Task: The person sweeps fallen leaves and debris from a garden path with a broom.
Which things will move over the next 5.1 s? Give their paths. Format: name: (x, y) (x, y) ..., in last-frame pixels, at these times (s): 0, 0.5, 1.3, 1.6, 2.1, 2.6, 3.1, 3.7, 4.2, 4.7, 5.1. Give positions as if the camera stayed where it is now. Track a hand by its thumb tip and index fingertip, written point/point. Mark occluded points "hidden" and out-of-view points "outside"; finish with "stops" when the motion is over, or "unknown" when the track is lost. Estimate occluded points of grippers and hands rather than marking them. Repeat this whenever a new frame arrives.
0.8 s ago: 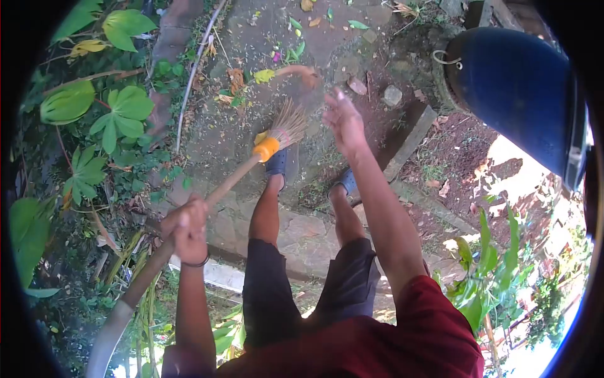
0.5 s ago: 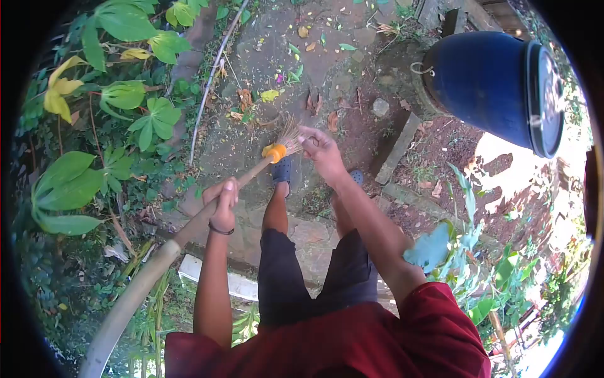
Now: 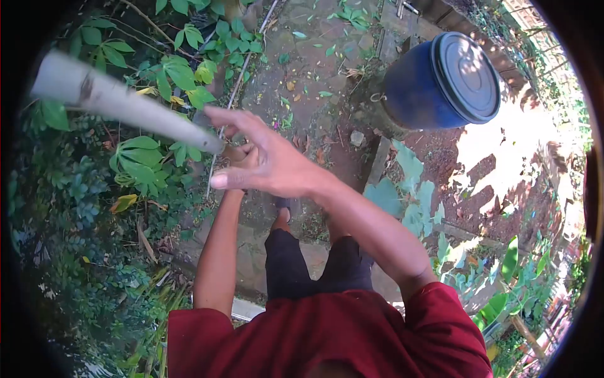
long-handled broom with orange collar: (219, 147) (387, 267) (310, 83) (265, 51) (211, 185) (210, 30) (222, 155) (186, 128) (191, 69) (178, 163) (170, 82)
left hand: (267, 143)/(267, 144) (394, 221)/(382, 222) (332, 110)/(324, 108) (317, 71)/(304, 80) (240, 193)/(238, 199) (272, 29)/(264, 40) (261, 159)/(257, 170) (238, 135)/(233, 148) (237, 62)/(231, 72) (215, 161)/(212, 173) (231, 74)/(223, 87)

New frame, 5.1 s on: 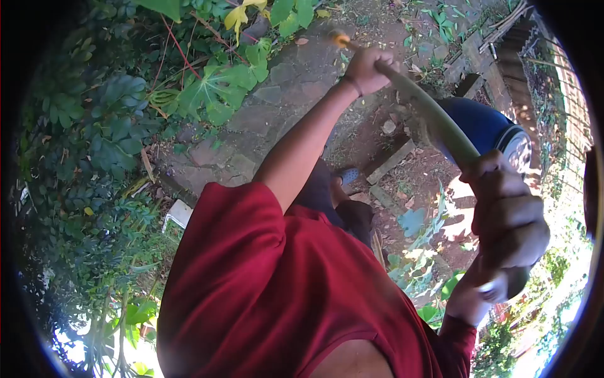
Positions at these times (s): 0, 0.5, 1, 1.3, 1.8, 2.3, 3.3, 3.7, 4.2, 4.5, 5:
long-handled broom with orange collar: (382, 68) (327, 62) (402, 73) (375, 53) (443, 122) (462, 105) (382, 180) (452, 182) (397, 212) (486, 194) (482, 176)
left hand: (392, 69)/(374, 74) (325, 59)/(314, 66) (387, 70)/(373, 77) (364, 47)/(352, 51) (429, 119)/(415, 124) (453, 100)/(438, 98) (375, 165)/(361, 170) (448, 155)/(433, 156) (391, 187)/(380, 190) (480, 159)/(468, 160) (467, 148)/(458, 147)
right hand: (470, 286)/(488, 250) (380, 114)/(405, 120) (528, 183)/(522, 177) (420, 122)/(437, 125) (560, 221)/(542, 219) (516, 250)/(514, 240) (500, 236)/(486, 240) (464, 317)/(480, 300) (456, 270)/(464, 265) (486, 323)/(496, 306) (492, 274)/(498, 271)

